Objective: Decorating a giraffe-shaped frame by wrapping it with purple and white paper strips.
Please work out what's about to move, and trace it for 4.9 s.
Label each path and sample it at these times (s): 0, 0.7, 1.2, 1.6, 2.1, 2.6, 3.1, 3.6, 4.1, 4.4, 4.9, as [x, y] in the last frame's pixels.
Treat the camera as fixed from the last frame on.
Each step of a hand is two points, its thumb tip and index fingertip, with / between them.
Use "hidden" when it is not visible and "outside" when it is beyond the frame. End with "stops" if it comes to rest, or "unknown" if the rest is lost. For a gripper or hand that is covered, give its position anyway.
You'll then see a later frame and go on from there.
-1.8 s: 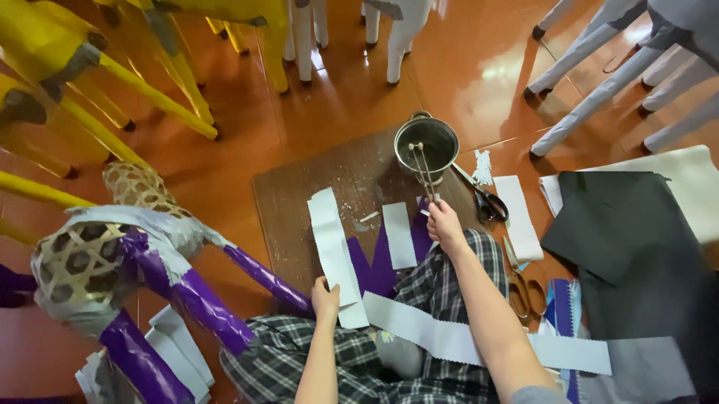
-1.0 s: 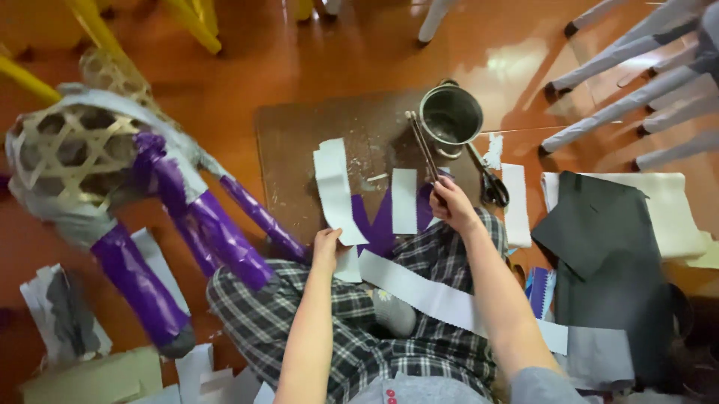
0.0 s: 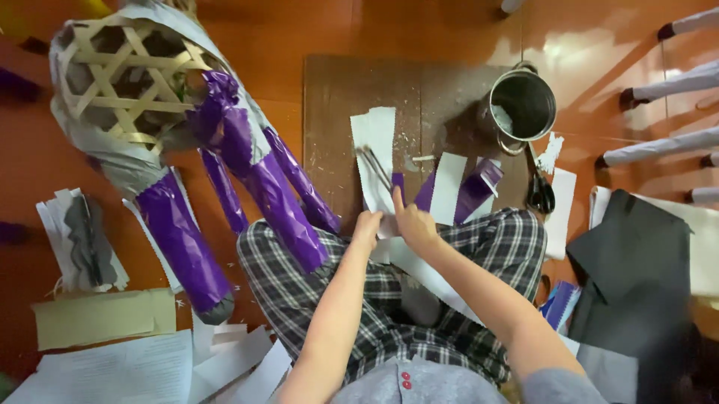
metal tongs: [379, 171] [411, 221] [407, 230] [415, 231] [421, 226] [432, 227] [484, 240] [519, 121] [526, 136] stops
purple and white paper strip: [374, 177] [386, 180] [380, 176] [381, 173] [381, 173] [387, 167] [384, 169] [390, 173] [423, 203] [427, 219] [435, 246]
left hand: [386, 211]/[380, 212] [388, 204]/[390, 206] [381, 201]/[387, 204] [375, 194]/[385, 197] [372, 191]/[384, 188] [377, 185]/[383, 178] [376, 186]/[381, 177] [395, 197]/[392, 183] [438, 228]/[431, 198] [448, 253]/[440, 210] [458, 260]/[444, 226]
right hand: [407, 214]/[397, 188] [447, 265]/[441, 246] [452, 281]/[439, 259] [467, 283]/[451, 259] [452, 276]/[450, 262] [462, 276]/[461, 266] [490, 249]/[490, 239] [528, 143]/[549, 116] [453, 242]/[452, 235] [449, 262]/[459, 223] [465, 283]/[480, 287]

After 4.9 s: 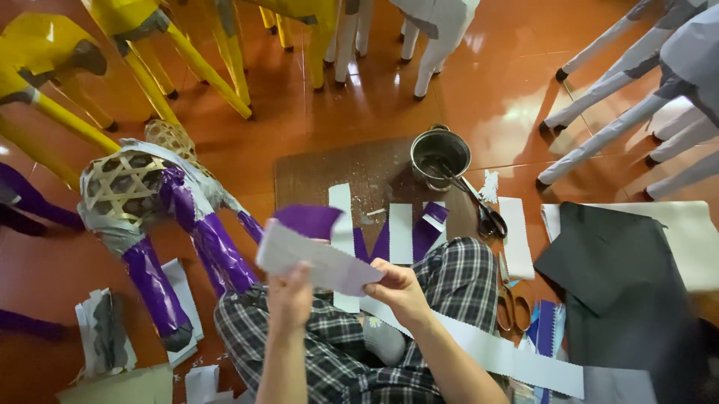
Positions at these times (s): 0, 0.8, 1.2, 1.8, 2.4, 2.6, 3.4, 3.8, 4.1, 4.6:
purple and white paper strip: [309, 254] [266, 364] [224, 293] [161, 233] [161, 226] [168, 216] [125, 224] [119, 228] [140, 219] [140, 222]
woven bamboo giraffe frame with purple legs: [149, 196] [149, 196] [149, 196] [149, 196] [149, 196] [149, 196] [149, 196] [149, 196] [149, 196] [161, 183]
left hand: [316, 256]/[294, 231] [238, 395]/[224, 374] [201, 307]/[201, 302] [90, 281]/[75, 283] [121, 234]/[109, 234] [134, 240]/[131, 232] [139, 246]/[130, 227] [102, 225]/[95, 227] [106, 221]/[106, 222] [106, 217]/[110, 217]
right hand: [358, 288]/[371, 289] [279, 355]/[282, 351] [183, 287]/[182, 283] [143, 184]/[150, 186] [162, 203]/[165, 202] [169, 206]/[173, 205] [115, 204]/[132, 204] [105, 204]/[114, 208] [174, 220]/[148, 213] [149, 224]/[126, 201]

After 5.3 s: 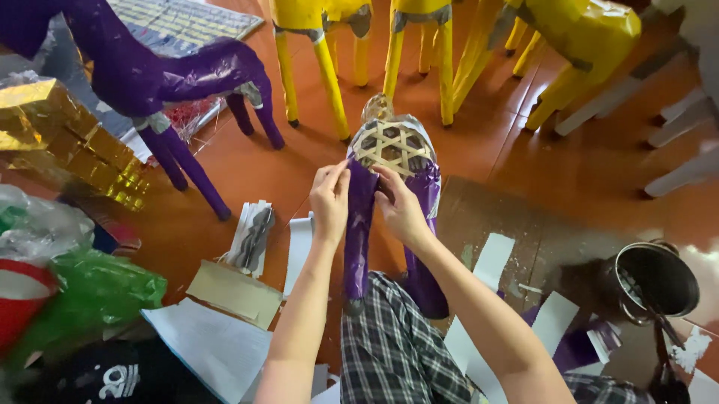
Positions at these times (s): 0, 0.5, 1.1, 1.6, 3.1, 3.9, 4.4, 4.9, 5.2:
metal tongs: [652, 311] [652, 311] [652, 311] [652, 311] [641, 299] [572, 288] [502, 264] [478, 310] [478, 325]
purple and white paper strip: [361, 182] [359, 184] [332, 175] stops
purple and white paper strip: [489, 269] [489, 269] [489, 269] [486, 299] [482, 289] [487, 286] [482, 287] [477, 284] [474, 295]
woven bamboo giraffe frame with purple legs: [392, 157] [393, 159] [363, 154] stops
left hand: [347, 172]/[348, 164] [339, 154]/[348, 160] [432, 324]/[437, 319] [467, 336]/[448, 304] [462, 311]/[456, 303] [474, 325]/[469, 305] [466, 338]/[466, 315] stops
right hand: [375, 192]/[372, 163] [375, 195]/[374, 161] [481, 343]/[488, 323] [619, 320]/[621, 309] [626, 334]/[623, 332] [582, 339]/[576, 326] [514, 308]/[513, 288] [489, 362]/[491, 335] [491, 381]/[491, 349]

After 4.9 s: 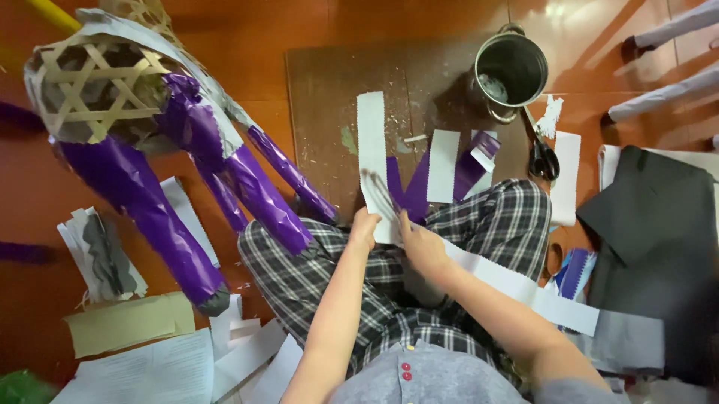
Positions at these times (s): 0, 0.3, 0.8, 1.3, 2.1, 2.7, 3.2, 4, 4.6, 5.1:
metal tongs: [384, 195] [390, 209] [382, 121] [398, 198] [435, 210] [413, 223] [511, 98] [513, 107] stops
purple and white paper strip: [374, 168] [375, 183] [378, 179] [367, 156] [376, 156] [379, 158] [380, 159] [480, 197] [495, 204] [416, 178]
woven bamboo giraffe frame with purple legs: [133, 95] [133, 95] [133, 95] [133, 95] [133, 95] [133, 95] [133, 95] [133, 95] [209, 108] [205, 98]
left hand: [387, 218]/[383, 206] [384, 219]/[380, 206] [389, 224]/[382, 209] [373, 176]/[377, 178] [356, 180]/[366, 170] [362, 181]/[374, 170] [364, 180]/[364, 167] [305, 202]/[320, 178] [319, 243]/[304, 228] [284, 210]/[329, 202]
right hand: [412, 235]/[404, 212] [420, 248]/[410, 223] [398, 163]/[398, 148] [433, 236]/[421, 218] [470, 263]/[460, 235] [442, 269]/[440, 258] [514, 127]/[517, 123] [523, 203]/[506, 193] [499, 209]/[495, 209] [421, 168]/[419, 159]

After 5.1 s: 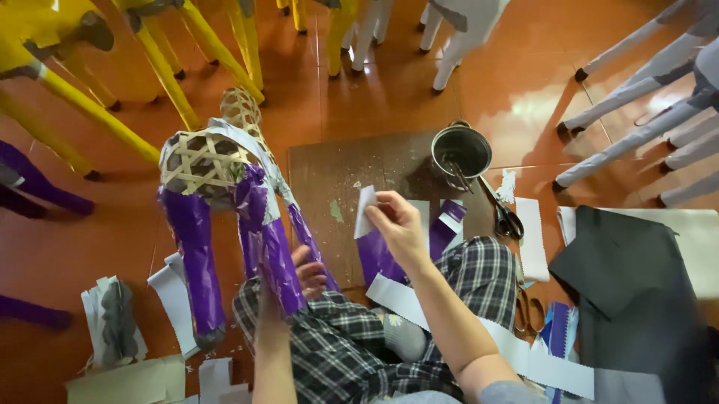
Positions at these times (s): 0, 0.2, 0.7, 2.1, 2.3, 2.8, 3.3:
purple and white paper strip: [366, 215] [327, 215] [320, 222] [252, 223] [250, 222] [244, 230] [239, 222]
left hand: [274, 254]/[312, 250] [296, 257]/[344, 257] [267, 222]/[298, 200] [284, 228]/[291, 239] [274, 231]/[282, 233] [231, 218]/[234, 198] [230, 215]/[229, 208]
right hand: [368, 208]/[366, 201] [332, 202]/[327, 206] [338, 216]/[341, 217] [242, 206]/[248, 205] [234, 202]/[241, 202] [249, 245]/[239, 225] [256, 246]/[259, 224]

